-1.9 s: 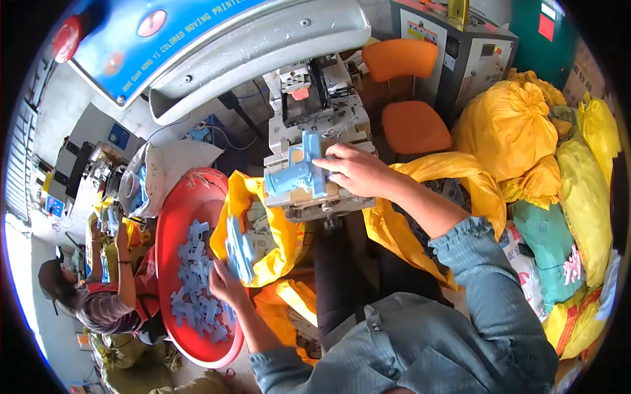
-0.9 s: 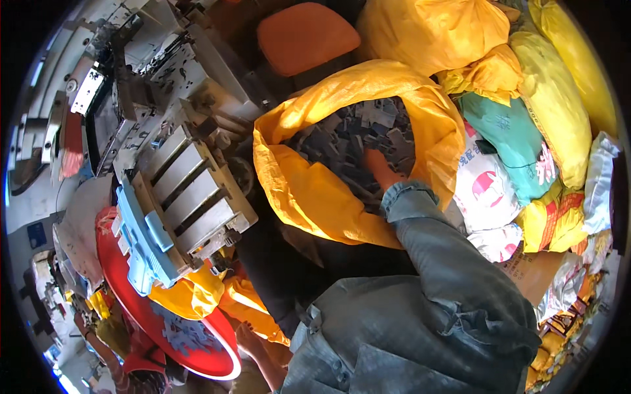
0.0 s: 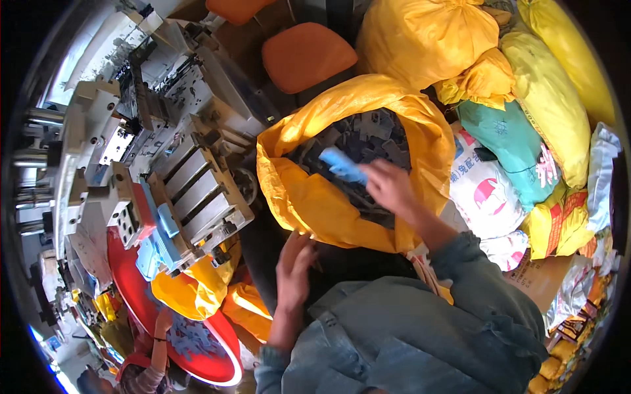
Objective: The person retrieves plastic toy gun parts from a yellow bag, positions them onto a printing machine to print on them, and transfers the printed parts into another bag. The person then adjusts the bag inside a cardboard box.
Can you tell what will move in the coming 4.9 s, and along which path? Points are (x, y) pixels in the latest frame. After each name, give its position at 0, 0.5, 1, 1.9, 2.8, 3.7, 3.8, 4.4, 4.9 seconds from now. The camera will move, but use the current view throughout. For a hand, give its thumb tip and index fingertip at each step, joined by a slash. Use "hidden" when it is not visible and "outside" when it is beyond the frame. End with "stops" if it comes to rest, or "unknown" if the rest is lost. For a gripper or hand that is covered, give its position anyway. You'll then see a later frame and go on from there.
light blue toy gun part: (158, 236) (158, 236) (159, 229) (248, 327) hidden hidden hidden hidden hidden
light blue toy gun part: (344, 166) (316, 217) (303, 169) (155, 233) (155, 233) (155, 233) (155, 233) (147, 302) (246, 327)
light blue toy gun part: hidden hidden hidden hidden hidden (344, 175) (349, 169) (149, 223) (157, 227)
left hand: (301, 253)/(298, 237) (309, 227)/(305, 212) (163, 263)/(154, 255) (243, 341)/(247, 338) (245, 324)/(252, 323) (175, 300)/(174, 295) (165, 298)/(162, 292) (135, 317)/(147, 307) (237, 338)/(245, 334)
right hand: (369, 180)/(362, 170) (349, 236)/(338, 214) (351, 194)/(334, 160) (193, 209)/(167, 205) (331, 155)/(333, 152) (349, 194)/(349, 192) (351, 191)/(349, 188) (184, 229)/(156, 220) (184, 225)/(161, 220)

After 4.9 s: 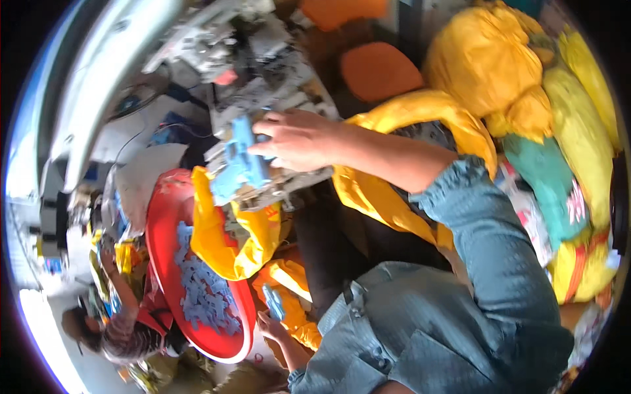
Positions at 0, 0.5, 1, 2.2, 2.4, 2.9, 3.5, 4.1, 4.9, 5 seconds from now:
light blue toy gun part: (242, 161) (237, 168) (237, 168) (250, 156) (237, 146) (252, 290) hidden hidden hidden hidden
light blue toy gun part: hidden hidden hidden (366, 181) (318, 99) (241, 161) stops
light blue toy gun part: hidden hidden hidden hidden hidden hidden hidden hidden (385, 205) (376, 215)
left hand: (260, 311)/(269, 310) (264, 299)/(269, 301) (283, 262)/(290, 264) (234, 181)/(227, 175) (202, 162)/(206, 161) (235, 299)/(245, 298) (269, 292)/(271, 294) (331, 214)/(337, 216) (383, 235)/(382, 225) (376, 243)/(374, 234)
right hand: (274, 160)/(255, 150) (401, 154)/(401, 157) (388, 170)/(393, 174) (408, 191)/(393, 161) (366, 120)/(345, 98) (281, 156)/(259, 140) (371, 145)/(372, 138) (400, 169)/(399, 168) (409, 210)/(394, 193) (404, 220)/(386, 204)

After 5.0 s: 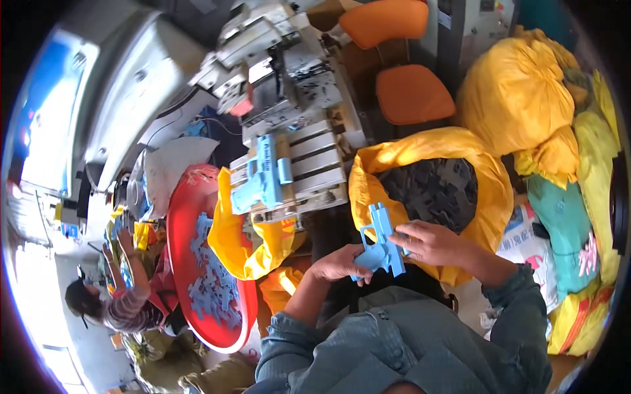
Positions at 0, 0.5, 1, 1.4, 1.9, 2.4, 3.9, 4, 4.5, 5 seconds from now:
light blue toy gun part: (264, 178) (269, 171) (247, 301) (304, 322) hidden hidden hidden hidden hidden hidden
light blue toy gun part: (381, 246) (364, 182) (350, 307) (347, 309) (293, 271) (309, 267) (259, 170) (256, 169) (257, 179) (257, 179)
left hand: (375, 273)/(376, 263) (240, 173)/(241, 175) (237, 314)/(248, 313) (273, 324)/(279, 323) (276, 278)/(282, 277) (283, 270)/(296, 269) (226, 180)/(231, 176) (227, 180)/(232, 176) (220, 221)/(220, 212) (298, 269)/(300, 265)
right hand: (407, 255)/(391, 238) (391, 170)/(378, 150) (377, 293)/(367, 289) (375, 299)/(362, 288) (330, 268)/(311, 246) (343, 271)/(325, 252) (286, 178)/(279, 163) (286, 179)/(279, 166) (340, 238)/(328, 229) (455, 212)/(457, 204)

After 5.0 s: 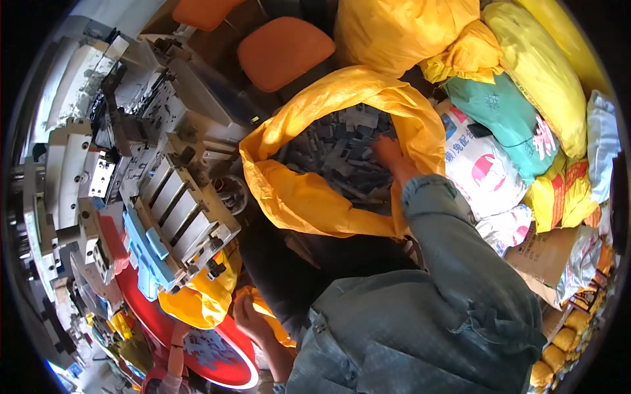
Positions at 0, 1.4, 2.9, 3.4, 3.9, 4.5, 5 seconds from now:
light blue toy gun part: (148, 256) (153, 236) hidden hidden hidden hidden hidden
light blue toy gun part: hidden (187, 187) (152, 262) (152, 262) (151, 250) (206, 330) (268, 320)
light blue toy gun part: hidden hidden hidden (356, 152) (285, 170) (140, 258) (150, 257)
left hand: (247, 299)/(247, 294) (127, 260)/(130, 255) (258, 326)/(262, 324) (238, 314)/(239, 311) (149, 271)/(143, 265) (204, 344)/(209, 338) (258, 334)/(260, 334)
right hand: (378, 152)/(377, 142) (251, 190)/(222, 155) (370, 170)/(375, 166) (375, 160)/(370, 159) (347, 176)/(307, 159) (170, 238)/(143, 233) (215, 214)/(186, 209)

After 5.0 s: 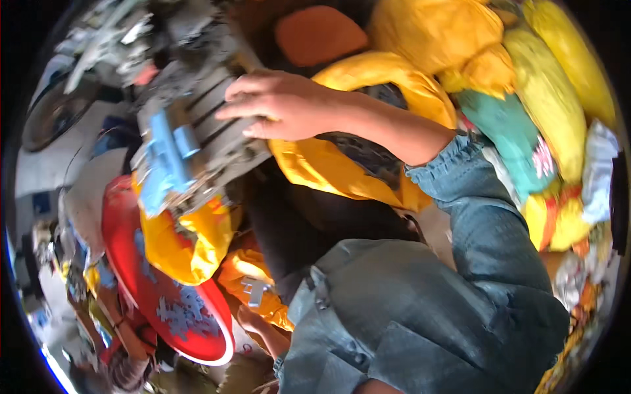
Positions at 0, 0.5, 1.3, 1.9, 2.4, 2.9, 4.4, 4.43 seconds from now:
light blue toy gun part: (168, 163) (168, 163) (168, 163) (168, 163) (129, 171) (233, 297) hidden hidden
light blue toy gun part: hidden hidden (324, 174) (325, 143) (214, 73) (196, 143) (145, 211) (145, 211)
left hand: (242, 304)/(244, 305) (237, 291)/(241, 293) (321, 152)/(317, 145) (276, 191)/(273, 181) (111, 191)/(119, 193) (221, 309)/(231, 307) (240, 287)/(245, 289) (240, 284)/(245, 287)
right hand: (254, 130)/(228, 117) (379, 179)/(376, 174) (354, 141)/(349, 119) (352, 167)/(343, 140) (230, 108)/(209, 83) (198, 145)/(173, 141) (364, 160)/(366, 153) (361, 167)/(362, 160)

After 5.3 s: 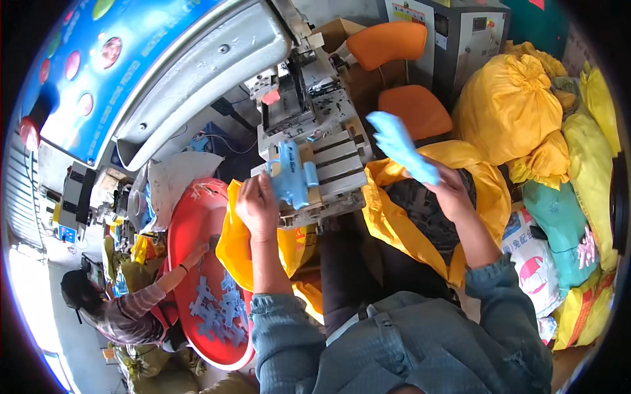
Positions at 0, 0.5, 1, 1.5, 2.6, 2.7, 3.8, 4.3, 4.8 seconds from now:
light blue toy gun part: (291, 176) (277, 309) hidden hidden hidden hidden hidden hidden hidden
light blue toy gun part: (401, 147) (284, 182) (287, 182) (287, 182) (287, 182) (287, 182) (283, 312) hidden hidden
light blue toy gun part: hidden hidden hidden hidden (404, 232) (404, 232) (281, 182) (269, 192) (269, 192)
left hand: (258, 176)/(258, 178) (259, 315)/(268, 317) (278, 315)/(282, 319) (280, 322)/(285, 327) (276, 250)/(279, 249) (273, 246)/(275, 245) (261, 316)/(269, 320) (271, 312)/(279, 318) (282, 308)/(284, 313)
right hand: (425, 181)/(411, 163) (311, 182)/(292, 171) (426, 195)/(424, 198) (405, 211)/(406, 210) (417, 245)/(412, 231) (418, 245)/(412, 231) (321, 185)/(302, 173) (446, 213)/(449, 204) (448, 218)/(448, 215)

